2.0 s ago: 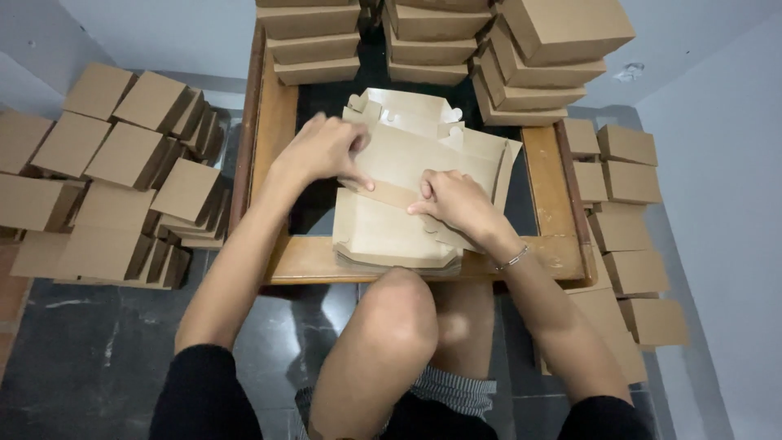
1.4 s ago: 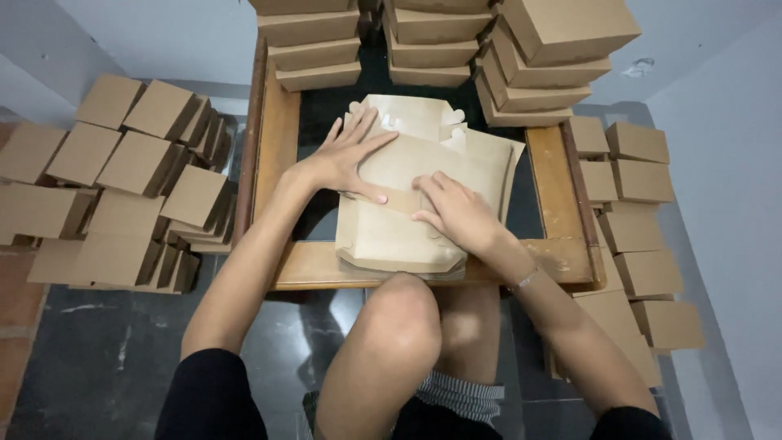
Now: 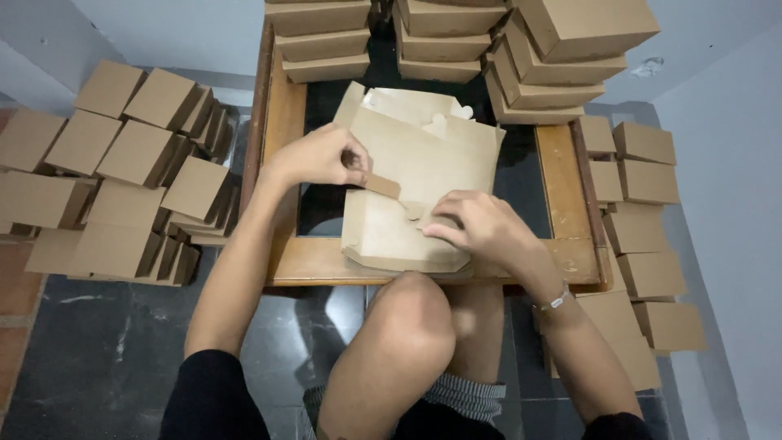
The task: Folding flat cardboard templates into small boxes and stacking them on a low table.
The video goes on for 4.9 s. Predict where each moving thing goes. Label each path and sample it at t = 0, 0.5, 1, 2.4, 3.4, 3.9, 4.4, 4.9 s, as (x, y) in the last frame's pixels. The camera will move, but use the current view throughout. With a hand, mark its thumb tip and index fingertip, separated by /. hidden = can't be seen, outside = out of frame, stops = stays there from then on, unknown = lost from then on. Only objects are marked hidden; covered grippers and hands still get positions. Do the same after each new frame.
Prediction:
brown cardboard box template: (418, 161) (413, 160) (410, 161) (404, 165) (405, 160) (377, 152) (373, 153) (370, 154)
left hand: (370, 187)/(361, 181) (413, 221)/(397, 207) (403, 197)/(392, 204) (394, 200)/(396, 201) (406, 207)/(400, 194) (393, 209)/(386, 188) (410, 187)/(406, 183) (398, 186)/(395, 169)
right hand: (425, 230)/(434, 222) (429, 225)/(433, 203) (451, 215)/(459, 195) (434, 210)/(406, 213) (433, 237)/(430, 205) (427, 237)/(430, 205) (435, 197)/(433, 191) (398, 203)/(416, 172)

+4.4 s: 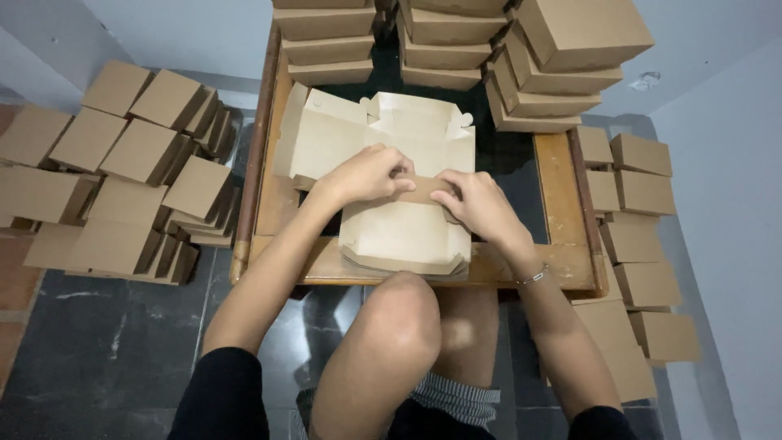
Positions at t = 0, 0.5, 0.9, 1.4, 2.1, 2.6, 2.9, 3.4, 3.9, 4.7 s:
brown cardboard box template: (376, 154) (373, 155) (373, 153) (375, 156) (368, 144) (346, 146) stops
left hand: (412, 188)/(407, 184) (400, 187)/(397, 170) (402, 198)/(394, 170) (390, 193)/(381, 154) (418, 202)/(419, 171) (400, 205)/(385, 194) (413, 177)/(392, 201) (410, 201)/(408, 200) (409, 197)/(403, 206) (408, 204)/(400, 202)
right hand: (436, 198)/(435, 193) (399, 203)/(417, 174) (447, 208)/(460, 185) (445, 206)/(458, 189) (435, 206)/(444, 192) (423, 236)/(424, 216) (431, 212)/(428, 208) (435, 216)/(437, 205) (431, 224)/(441, 216) (413, 214)/(435, 201)

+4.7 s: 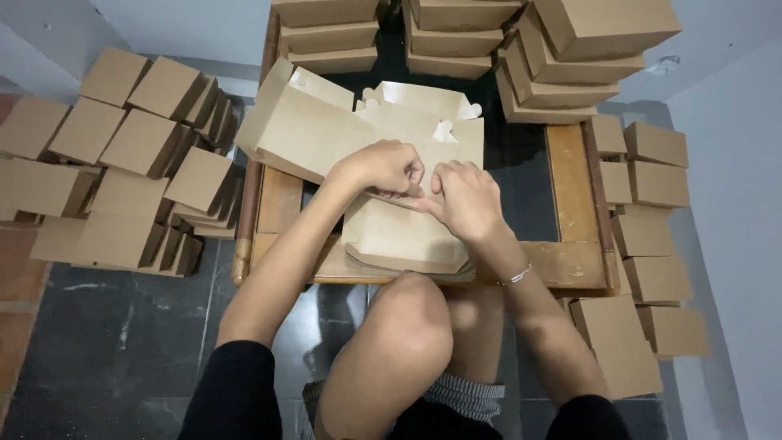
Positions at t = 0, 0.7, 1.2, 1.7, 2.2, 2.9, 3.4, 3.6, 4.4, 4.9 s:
brown cardboard box template: (346, 139) (348, 142) (341, 139) (454, 109) (509, 152) (476, 179) (480, 187) (479, 187) (473, 188) (473, 187)
left hand: (412, 197)/(404, 196) (414, 203)/(409, 191) (405, 226)/(397, 201) (508, 132)/(511, 119) (468, 232)/(473, 215) (384, 220)/(389, 199) (389, 213)/(394, 212) (387, 203)/(384, 210) (384, 218)/(389, 171) (380, 200)/(388, 170)
right hand: (417, 208)/(439, 194) (434, 222)/(456, 210) (438, 223)/(461, 212) (453, 211)/(464, 131) (555, 120)/(571, 93) (428, 210)/(417, 188) (414, 221)/(409, 207) (409, 215)/(410, 212) (390, 215)/(402, 203) (381, 208)/(395, 195)

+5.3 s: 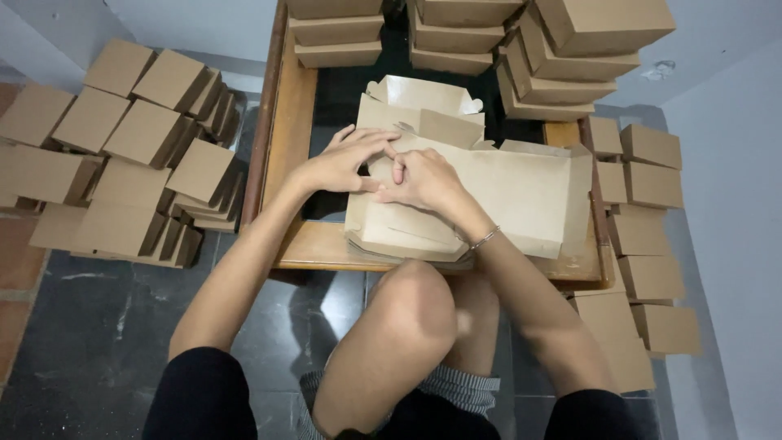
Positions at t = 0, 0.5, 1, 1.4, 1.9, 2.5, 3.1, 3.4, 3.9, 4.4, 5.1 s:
brown cardboard box template: (477, 183) (480, 185) (481, 187) (456, 182) (454, 171) (449, 171) (445, 172) (445, 173) (430, 176) stops
left hand: (381, 191)/(391, 162) (399, 210)/(402, 154) (395, 197)/(392, 193) (373, 199)/(357, 193) (386, 195)/(359, 199) (386, 171)/(385, 172) (413, 201)/(403, 174) (392, 198)/(384, 174) (406, 188)/(392, 197) (407, 196)/(402, 201) (428, 221)/(412, 195)
right hand: (379, 199)/(399, 188) (404, 206)/(412, 189) (413, 231)/(415, 197) (418, 249)/(421, 184) (436, 197)/(431, 203) (380, 198)/(398, 166) (425, 212)/(441, 179) (434, 236)/(441, 189) (427, 216)/(428, 200) (414, 213)/(431, 188) (443, 218)/(452, 194)

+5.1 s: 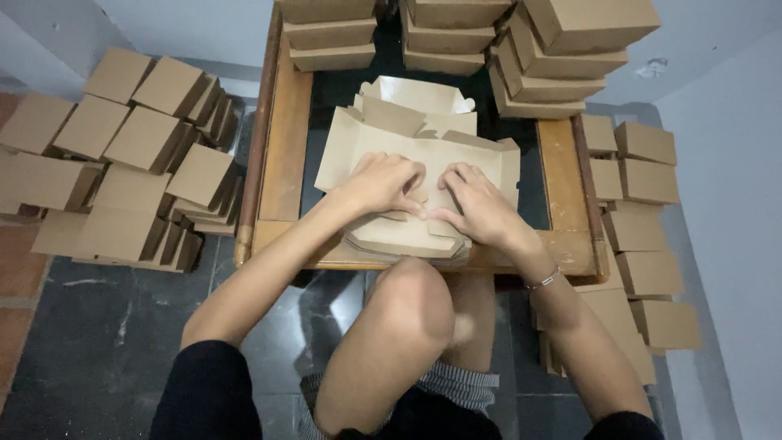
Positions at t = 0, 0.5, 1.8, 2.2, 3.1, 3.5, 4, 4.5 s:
brown cardboard box template: (420, 169) (374, 154) (365, 147) (338, 144) (331, 147) (330, 148) (373, 155) (371, 150)
left hand: (420, 217)/(404, 193) (386, 208)/(372, 190) (423, 205)/(417, 189) (399, 221)/(393, 198) (407, 211)/(404, 204) (409, 207)/(408, 198) (430, 192)/(426, 190) (384, 195)/(390, 179)
right hand: (434, 214)/(442, 190) (420, 227)/(423, 193) (443, 216)/(450, 191) (421, 218)/(427, 205) (413, 216)/(429, 198) (422, 215)/(426, 193) (451, 199)/(453, 191) (418, 212)/(426, 203)

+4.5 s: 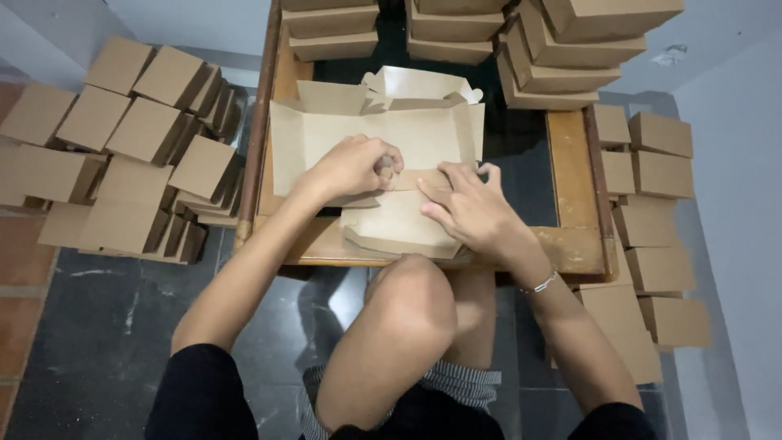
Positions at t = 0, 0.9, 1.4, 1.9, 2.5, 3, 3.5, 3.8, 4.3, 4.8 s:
brown cardboard box template: (375, 143) (377, 147) (412, 156) (422, 147) (465, 161) (475, 158) (475, 157) (462, 152) (386, 139) (384, 132)
left hand: (388, 188)/(394, 173) (386, 208)/(378, 182) (389, 188)/(383, 193) (388, 175)/(370, 152) (368, 199)/(364, 199) (379, 179)/(379, 166) (392, 186)/(383, 171) (382, 187)/(368, 186) (377, 232)/(384, 212) (406, 246)/(393, 210)
right hand: (421, 207)/(430, 198) (392, 212)/(400, 198) (433, 218)/(438, 210) (395, 220)/(393, 196) (419, 216)/(426, 204) (397, 214)/(389, 196) (405, 223)/(409, 206) (419, 229)/(412, 206) (433, 182)/(436, 158) (446, 175)/(434, 176)

